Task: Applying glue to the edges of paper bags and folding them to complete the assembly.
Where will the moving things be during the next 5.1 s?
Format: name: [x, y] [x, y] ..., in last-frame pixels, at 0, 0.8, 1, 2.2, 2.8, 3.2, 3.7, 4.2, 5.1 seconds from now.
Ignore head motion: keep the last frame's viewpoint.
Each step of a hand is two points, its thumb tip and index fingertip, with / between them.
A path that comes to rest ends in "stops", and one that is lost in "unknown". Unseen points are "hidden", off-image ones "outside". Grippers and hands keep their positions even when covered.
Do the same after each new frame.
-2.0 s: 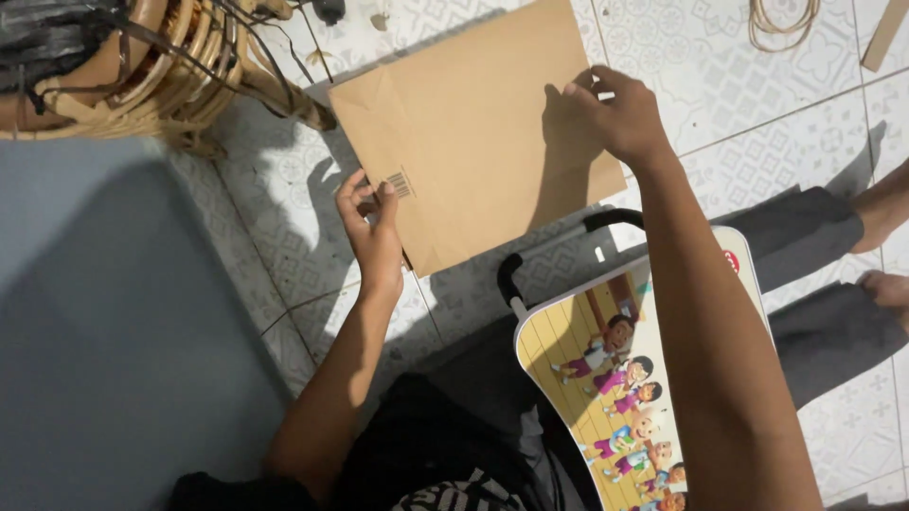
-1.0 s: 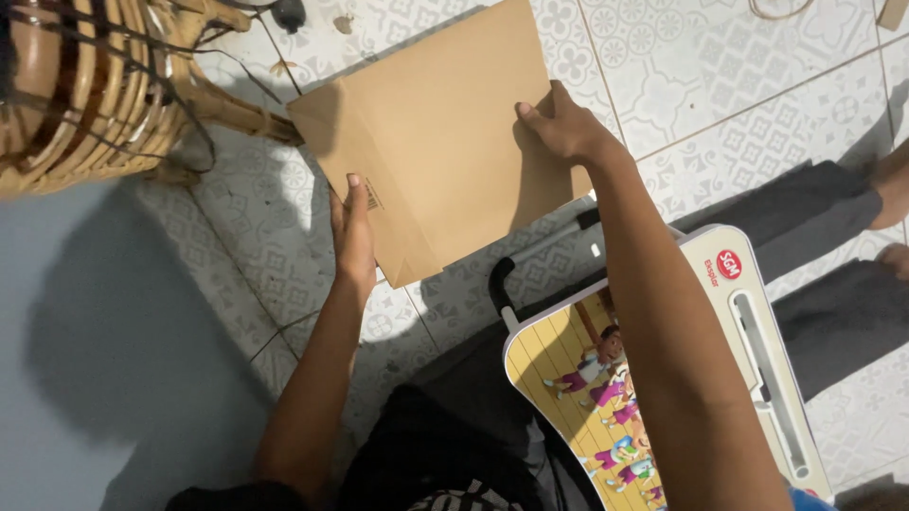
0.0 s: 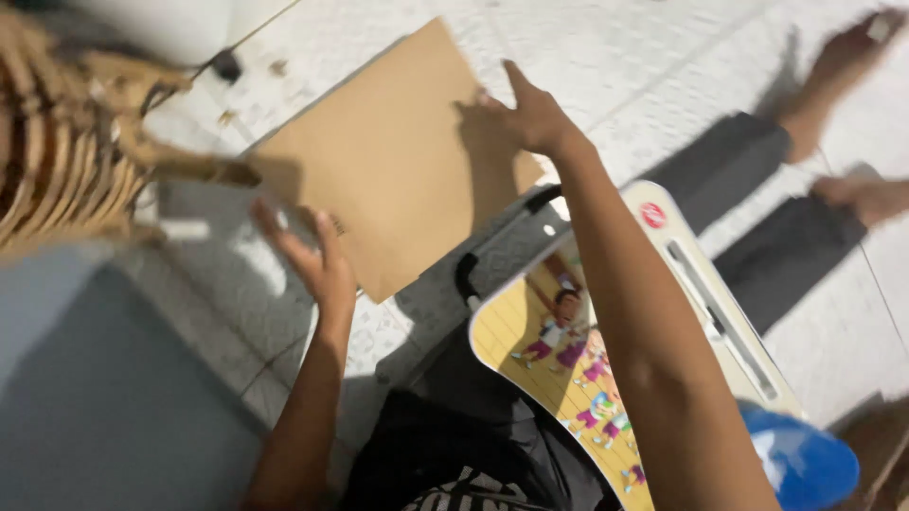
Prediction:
brown paper bag with bottom flaps: hidden [859, 464] [853, 451] [885, 397] [699, 299] [700, 299] [681, 312] stops
left hand: [328, 218]/[274, 205] outside [852, 362]/[850, 333] outside [598, 350]/[610, 353] [583, 318]/[606, 314] [585, 345]/[596, 333] [595, 375]/[638, 332] [611, 333]/[644, 302]
right hand: [482, 108]/[510, 67] outside outside outside [700, 429]/[733, 420] [673, 418]/[685, 418] [642, 422]/[660, 414] [634, 425]/[689, 396] [784, 485]/[787, 476]

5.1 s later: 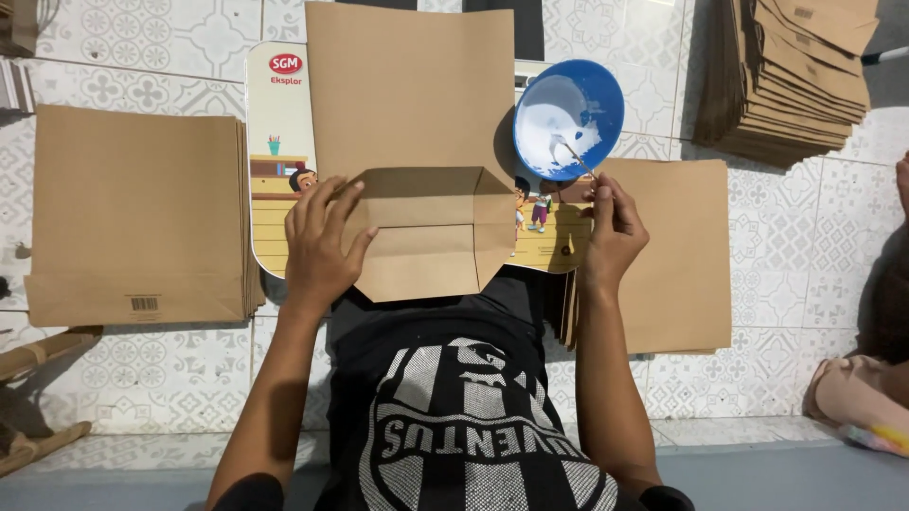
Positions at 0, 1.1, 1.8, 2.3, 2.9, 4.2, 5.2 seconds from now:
thin glue applicator stick: [582, 163] [599, 166] [605, 145] [611, 139] [616, 185] [500, 209] [501, 197]
left hand: [378, 227]/[362, 187] [378, 221]/[370, 200] [380, 222]/[373, 202] [381, 222]/[374, 202] [374, 226]/[369, 208] stops
right hand: [604, 188]/[605, 178] [627, 191]/[627, 185] [620, 156]/[617, 148] [624, 149]/[617, 145] [657, 200]/[654, 199] [519, 223]/[512, 225] [513, 208]/[504, 212]

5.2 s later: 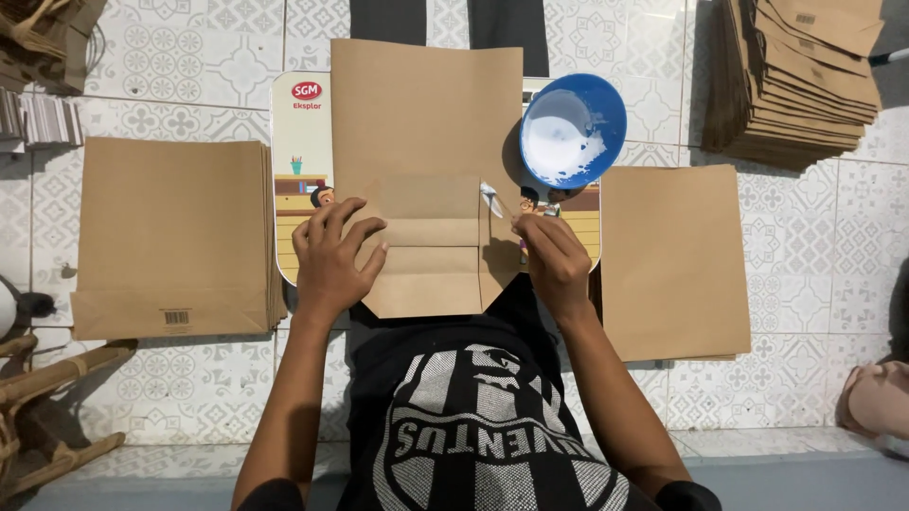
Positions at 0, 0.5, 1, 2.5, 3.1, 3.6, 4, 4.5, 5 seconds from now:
thin glue applicator stick: [506, 209] [530, 232] [512, 215] [510, 214] [395, 213] [390, 214] [400, 211] [405, 200] [381, 224]
left hand: [384, 245]/[381, 227] [385, 244]/[382, 226] [386, 244]/[381, 226] [390, 245]/[386, 225] [363, 240]/[342, 218] [367, 241]/[346, 218] [369, 240]/[346, 217] [370, 240]/[345, 217] [369, 241]/[338, 212]
right hand: [520, 220]/[510, 223] [544, 239]/[536, 243] [526, 219]/[517, 220] [557, 225]/[553, 221] [419, 217]/[420, 209] [407, 212]/[412, 206] [418, 209]/[426, 212] [416, 207]/[421, 211] [391, 231]/[399, 236]

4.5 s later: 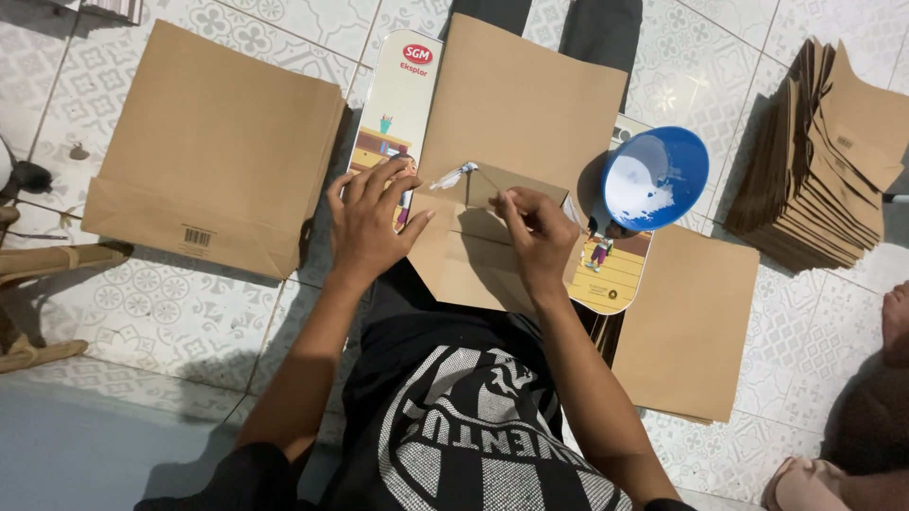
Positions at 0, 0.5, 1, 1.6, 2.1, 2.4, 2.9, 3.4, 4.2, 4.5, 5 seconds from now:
thin glue applicator stick: [491, 185] [462, 201] [459, 201] [450, 208] [472, 202] [480, 198] [464, 210] [471, 204] [480, 208] [480, 208] [470, 210]
right hand: [500, 195]/[503, 201] [471, 210]/[477, 218] [464, 214]/[471, 221] [458, 221]/[463, 227] [481, 212]/[486, 218] [488, 208]/[493, 217] [473, 224]/[480, 231] [482, 215]/[487, 221] [489, 217]/[496, 224] [488, 216]/[495, 225] [479, 220]/[489, 229]

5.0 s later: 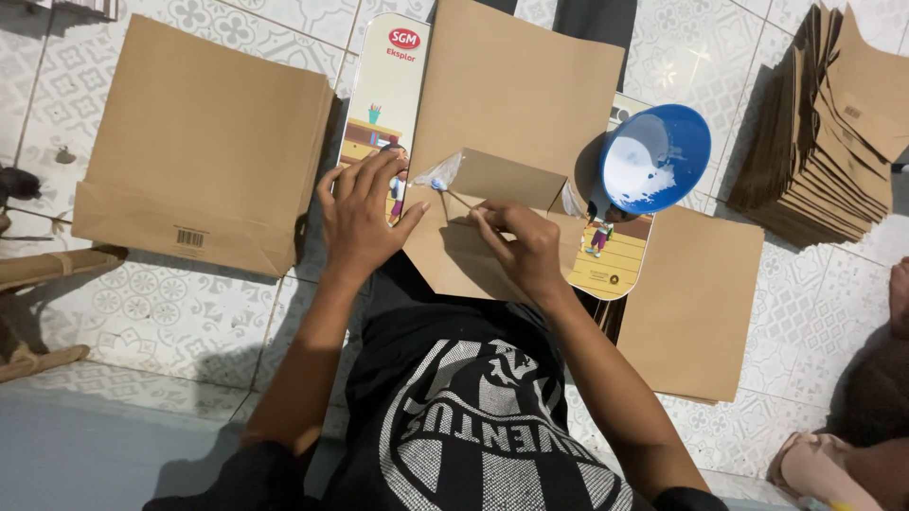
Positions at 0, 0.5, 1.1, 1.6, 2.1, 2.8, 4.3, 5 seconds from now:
thin glue applicator stick: [463, 203] [480, 178] [574, 200] [667, 196] [676, 213] [662, 216] stops
left hand: [427, 206]/[406, 165] [427, 207]/[406, 165] [427, 204]/[410, 163] [430, 202]/[421, 163] [423, 200]/[421, 167] [426, 199]/[419, 174] [436, 209]/[424, 199] [440, 198]/[432, 195]
right hand: [473, 213]/[484, 222] [484, 190]/[490, 199] [594, 206]/[597, 221] [673, 197]/[692, 190] [677, 227]/[710, 221] [554, 247]/[605, 201] [443, 199]/[459, 143] [512, 204]/[527, 157]

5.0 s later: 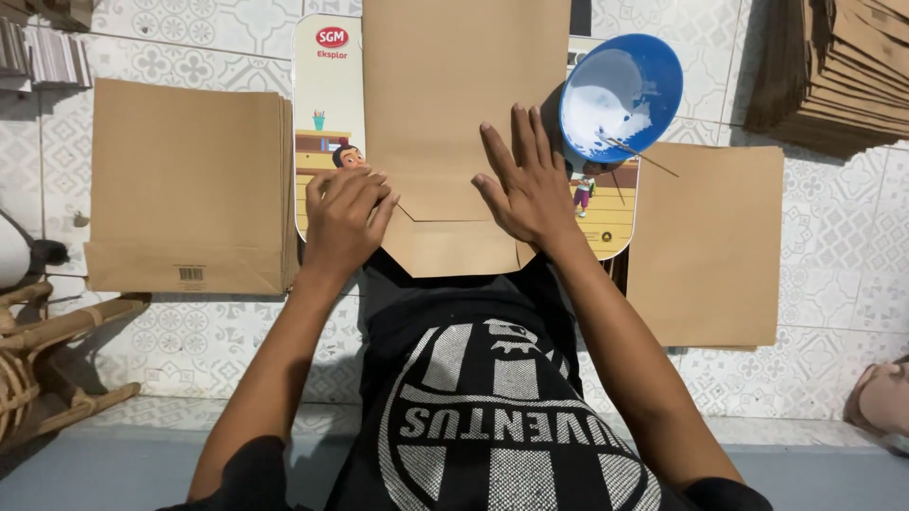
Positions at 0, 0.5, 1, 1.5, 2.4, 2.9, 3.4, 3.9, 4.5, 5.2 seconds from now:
left hand: [400, 189]/[391, 188] [511, 186]/[501, 129] [445, 190]/[449, 144] [383, 189]/[381, 151] [400, 236]/[402, 216] [400, 230]/[395, 199] [402, 222]/[392, 201] [403, 220]/[396, 211] [405, 230]/[398, 204] [408, 247]/[405, 212]
right hand: [478, 179]/[485, 127] [485, 176]/[484, 127] [483, 177]/[484, 128] [484, 176]/[484, 126] [480, 176]/[482, 127] [479, 178]/[484, 129] [511, 195]/[514, 186] [526, 218]/[534, 198] [524, 218]/[528, 194] [565, 216]/[561, 214]

